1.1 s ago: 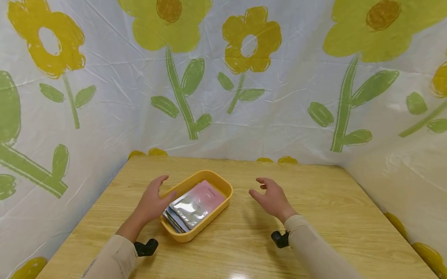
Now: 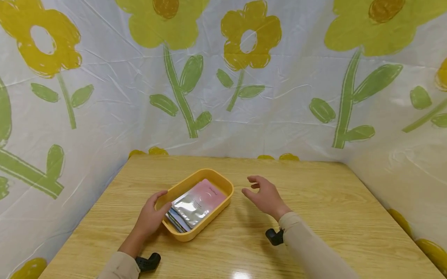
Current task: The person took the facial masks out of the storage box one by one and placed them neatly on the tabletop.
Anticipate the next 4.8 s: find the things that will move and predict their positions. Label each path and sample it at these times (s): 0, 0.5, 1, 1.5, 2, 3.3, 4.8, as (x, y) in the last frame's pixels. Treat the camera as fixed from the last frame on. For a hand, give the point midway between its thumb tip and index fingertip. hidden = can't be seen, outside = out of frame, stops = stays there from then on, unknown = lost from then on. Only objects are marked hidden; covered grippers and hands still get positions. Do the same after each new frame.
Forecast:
right hand: (252, 184) (248, 184) (242, 183) (236, 183) (225, 185) (213, 187) (213, 191)

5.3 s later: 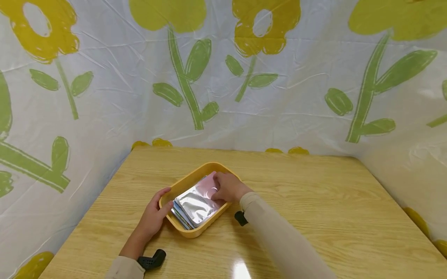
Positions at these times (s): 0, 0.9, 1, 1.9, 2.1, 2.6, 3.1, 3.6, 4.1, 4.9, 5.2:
pink and silver facial mask packet: (203, 198) (201, 199) (201, 199) (205, 195) (208, 193) (218, 186) (230, 173) (248, 160) (260, 160) (259, 169) (258, 170)
right hand: (221, 192) (221, 190) (221, 189) (224, 184) (225, 182) (237, 175) (254, 166) (271, 158) (283, 161) (282, 167) (282, 169)

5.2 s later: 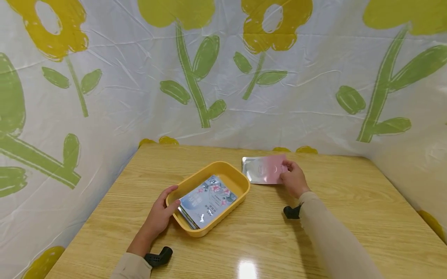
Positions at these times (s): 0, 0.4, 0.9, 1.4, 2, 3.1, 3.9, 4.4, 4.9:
right hand: (290, 169) (291, 169) (291, 168) (289, 168) (290, 165) (246, 164) (224, 173) (222, 179) (224, 180)

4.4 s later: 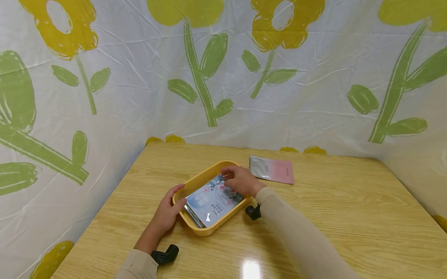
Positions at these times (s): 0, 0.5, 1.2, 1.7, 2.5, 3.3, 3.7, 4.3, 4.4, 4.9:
right hand: (229, 179) (231, 179) (230, 180) (228, 181) (227, 182) (224, 190) (226, 192) (227, 189) (227, 188) (229, 182)

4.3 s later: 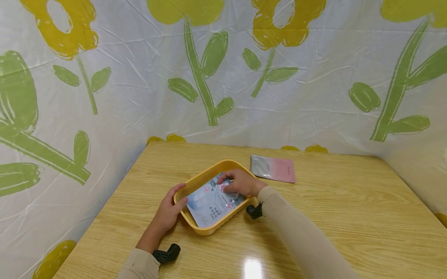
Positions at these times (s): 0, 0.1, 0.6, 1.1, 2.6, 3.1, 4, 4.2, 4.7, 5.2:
blue floral facial mask packet: (214, 200) (215, 200) (216, 195) (230, 184) (304, 170) (322, 172) (324, 173) (323, 172) (320, 172) (319, 172)
right hand: (228, 189) (228, 188) (230, 181) (246, 171) (325, 163) (343, 165) stops

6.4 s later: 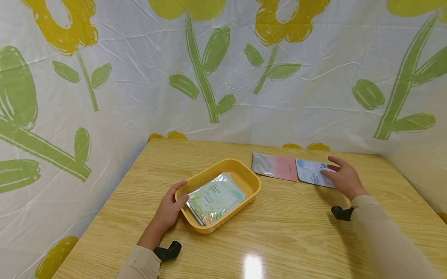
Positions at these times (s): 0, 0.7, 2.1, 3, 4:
right hand: (332, 163) (289, 162) (233, 178) stops

